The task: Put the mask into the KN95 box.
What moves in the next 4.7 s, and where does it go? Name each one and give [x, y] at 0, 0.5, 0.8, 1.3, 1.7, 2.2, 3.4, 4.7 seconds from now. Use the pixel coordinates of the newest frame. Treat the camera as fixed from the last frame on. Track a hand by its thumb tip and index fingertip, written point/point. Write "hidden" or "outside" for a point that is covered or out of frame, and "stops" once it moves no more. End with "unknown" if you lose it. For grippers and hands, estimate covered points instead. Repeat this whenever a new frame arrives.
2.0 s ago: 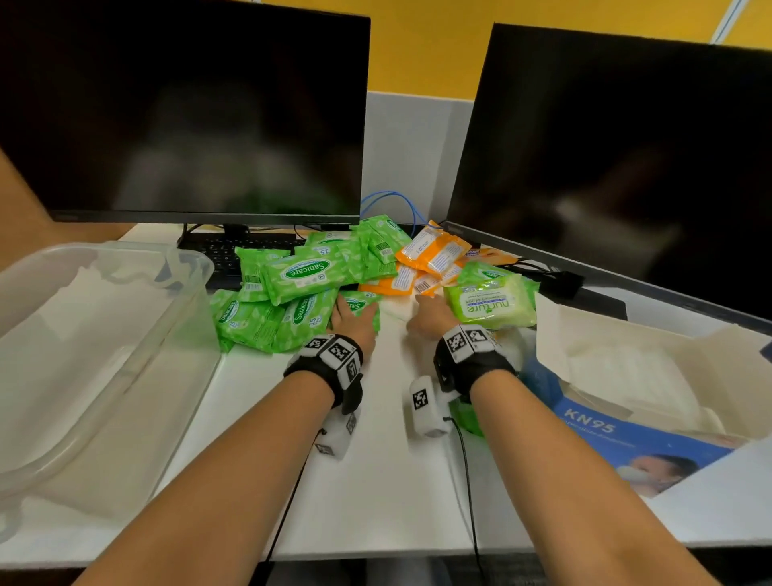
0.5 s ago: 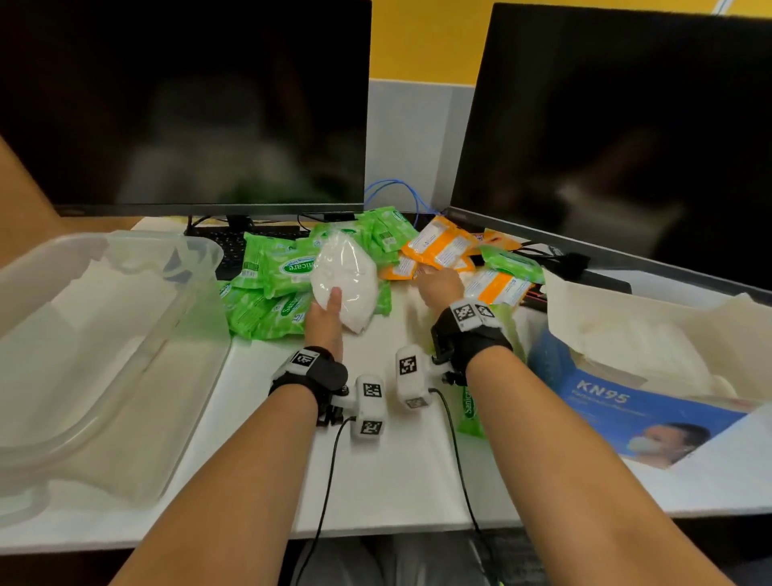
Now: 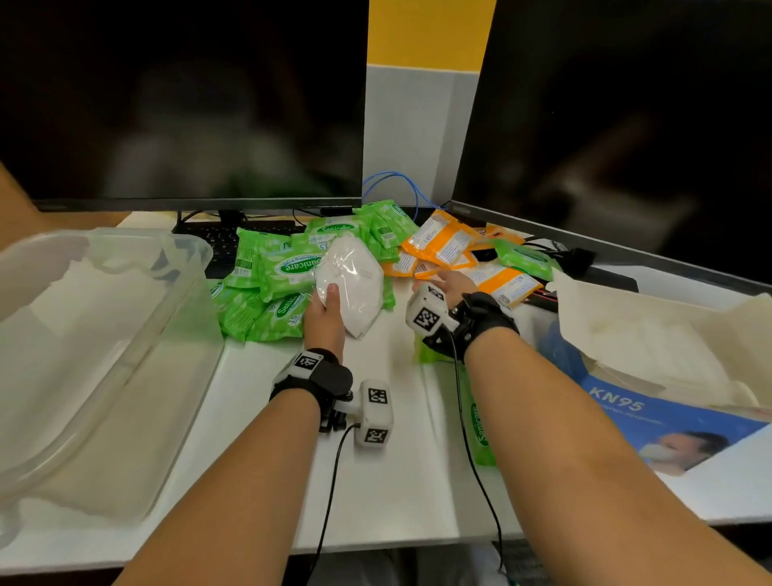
white wrapped mask: [350, 283] [352, 283] [338, 267] [446, 179] [617, 197] [603, 226] outside outside
white wrapped mask: hidden [410, 294] [420, 258] [533, 207] outside [633, 350] hidden hidden
blue KN95 box: [657, 387] [657, 387] [657, 387] [657, 387] [657, 387] [657, 387] [642, 398] [593, 381]
left hand: [331, 284]/[332, 282] [332, 285]/[335, 287] [313, 278]/[329, 274] [397, 182]/[418, 181] [568, 170]/[584, 193] [549, 199]/[559, 232] [712, 345]/[735, 361] [638, 361]/[686, 320]

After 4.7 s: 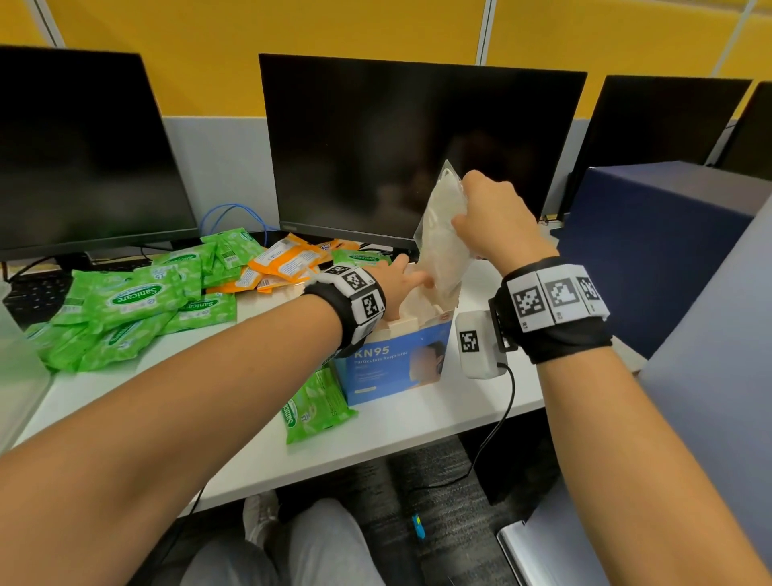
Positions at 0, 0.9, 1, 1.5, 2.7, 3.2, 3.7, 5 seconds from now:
white wrapped mask: hidden hidden hidden hidden hidden [238, 229] [196, 254] [195, 247]
blue KN95 box: [396, 346] [379, 350] [431, 305] stops
orange and white packet: [287, 259] [287, 259] [287, 259] [287, 259] [287, 259] [277, 251] [298, 247] [303, 245]
left hand: [393, 318]/[426, 283] [391, 288]/[393, 265] [370, 262]/[378, 248] [228, 313]/[235, 300] unknown
right hand: [459, 212]/[461, 186] [385, 269]/[396, 283] [365, 235]/[368, 243] [295, 318]/[305, 319] [297, 290]/[305, 271] [287, 253]/[289, 219] [286, 286]/[293, 285] [262, 299]/[273, 269]

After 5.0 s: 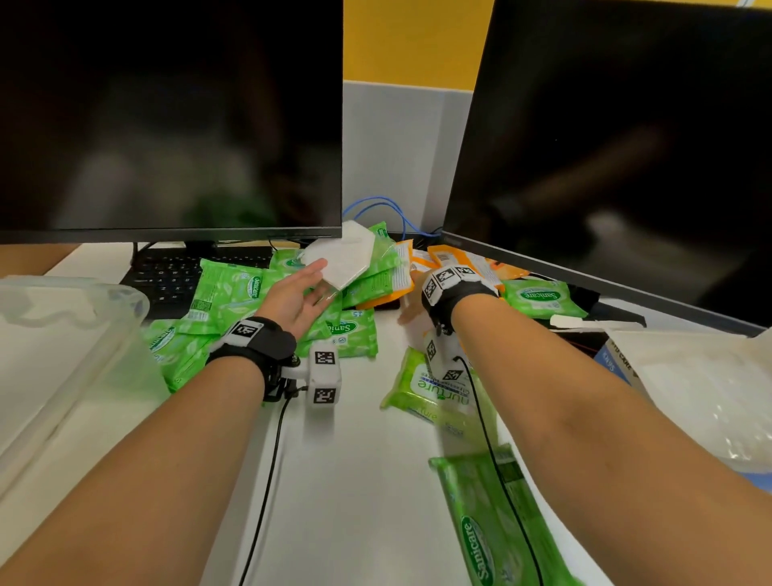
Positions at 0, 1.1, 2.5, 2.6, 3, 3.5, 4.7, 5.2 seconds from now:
white wrapped mask: [341, 254] [353, 264] [461, 329] [461, 329] [457, 327] [480, 317] [609, 293] [555, 296]
green Sanicare wipes pack: [283, 328] [283, 328] [283, 328] [301, 332] [307, 328] [344, 328] stops
green Sanicare wipes pack: [226, 297] [226, 297] [226, 297] [226, 297] [230, 311] [231, 386] stops
green Sanicare wipes pack: hidden hidden [372, 328] [357, 340] [357, 340] [389, 352] [397, 414] [397, 414]
left hand: [321, 277]/[329, 263] [324, 279]/[314, 258] [381, 366]/[343, 322] [301, 348]/[260, 307] [312, 355]/[228, 322] [434, 424]/[415, 372] [420, 291]/[429, 305] [468, 297]/[463, 285]
right hand: [401, 325]/[410, 283] [412, 279]/[424, 280] [468, 321]/[471, 344] [469, 322]/[476, 343] [466, 325]/[480, 346] [477, 316]/[485, 327] [660, 286]/[631, 266] [674, 349]/[646, 326]

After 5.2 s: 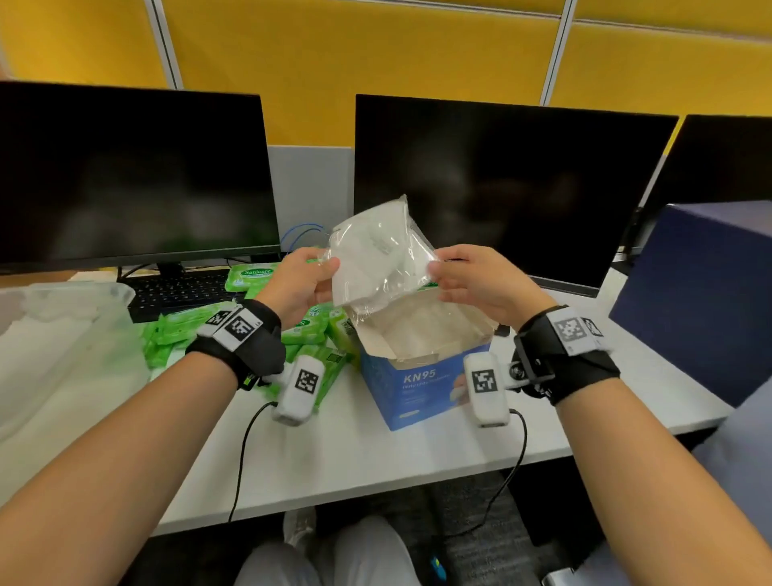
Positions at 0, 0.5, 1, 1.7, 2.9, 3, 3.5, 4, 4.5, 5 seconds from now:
white wrapped mask: [380, 254] [330, 243] [345, 242] [360, 250] [481, 252] [480, 256] [466, 287] [443, 317] [452, 317] [464, 314]
white wrapped mask: [384, 273] [415, 295] [400, 316] hidden hidden hidden hidden hidden hidden hidden
blue KN95 box: [425, 362] [425, 362] [425, 362] [425, 362] [440, 367] [439, 367] [435, 369] [430, 370] [431, 367] [428, 364]
left hand: [337, 261]/[339, 258] [300, 259]/[312, 250] [306, 266]/[322, 250] [317, 267]/[336, 253] [456, 325]/[471, 309] [452, 326]/[472, 311] [428, 326]/[441, 320] [421, 332]/[424, 302] [423, 334]/[439, 307] [430, 332]/[435, 308]
right hand: [429, 269]/[422, 262] [439, 275]/[438, 274] [407, 293]/[409, 286] [390, 342]/[397, 344] [489, 248]/[497, 228] [488, 251]/[496, 232] [484, 267]/[483, 259] [457, 298]/[444, 286] [461, 302]/[446, 286] [450, 291]/[449, 281]

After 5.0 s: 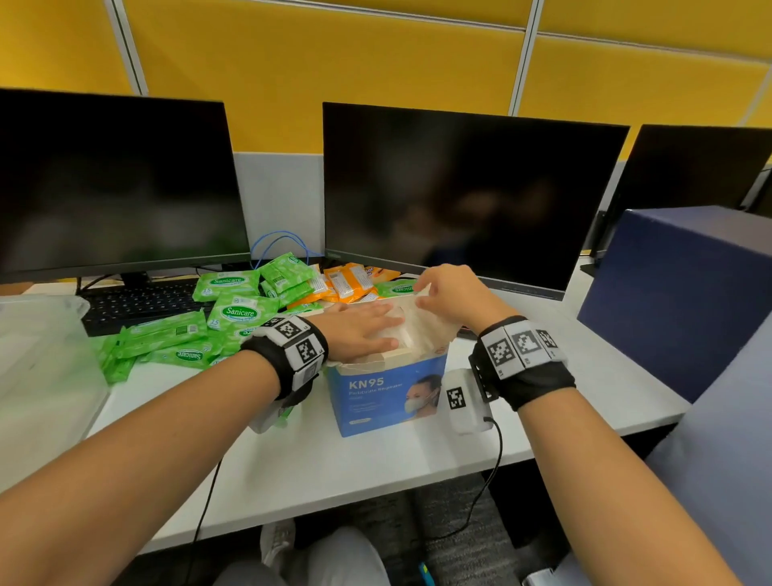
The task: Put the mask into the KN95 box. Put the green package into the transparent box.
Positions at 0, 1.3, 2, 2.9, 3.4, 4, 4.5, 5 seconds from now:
blue KN95 box: [388, 372] [376, 383] [380, 377] stops
left hand: [397, 339]/[403, 315] [346, 304]/[334, 283] [316, 273]/[336, 249] [386, 381]/[390, 370] [353, 362]/[362, 359] [362, 360]/[383, 360] [362, 356]/[377, 356] [369, 363]/[386, 362]
right hand: [416, 298]/[416, 287] [401, 307]/[402, 319] [420, 285]/[414, 281] [414, 349]/[416, 344] [424, 352]/[435, 349] [423, 348]/[425, 351] [401, 378]/[400, 348] [399, 383]/[400, 374]

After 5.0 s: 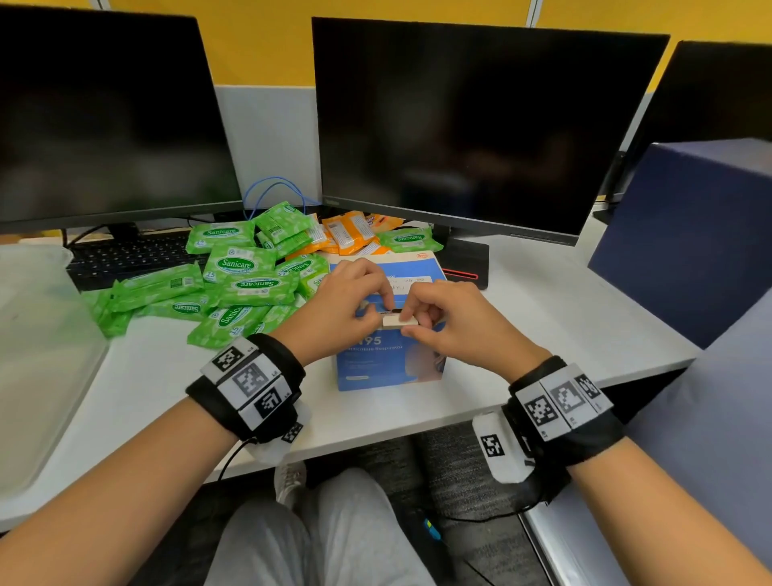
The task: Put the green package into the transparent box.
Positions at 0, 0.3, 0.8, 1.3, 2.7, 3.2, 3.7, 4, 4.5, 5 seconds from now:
blue KN95 box: [390, 327] [390, 328] [391, 330] [390, 329] [391, 327] [393, 328] [395, 326] [397, 321] [422, 302] [428, 284]
left hand: [372, 310]/[391, 309] [376, 308]/[393, 310] [364, 302]/[378, 318] [373, 293]/[386, 284] [391, 270]/[381, 249] [390, 268]/[381, 248] [394, 267]/[386, 249] [374, 261]/[392, 246] [379, 253]/[384, 248] [56, 296]/[46, 280]
right hand: [404, 329]/[405, 321] [407, 328]/[409, 318] [405, 323]/[404, 313] [405, 324]/[407, 324] [382, 321]/[389, 318] [416, 318]/[402, 302] [401, 286]/[393, 266] [384, 316]/[377, 252] [384, 246]/[388, 239] [251, 242]/[250, 245]

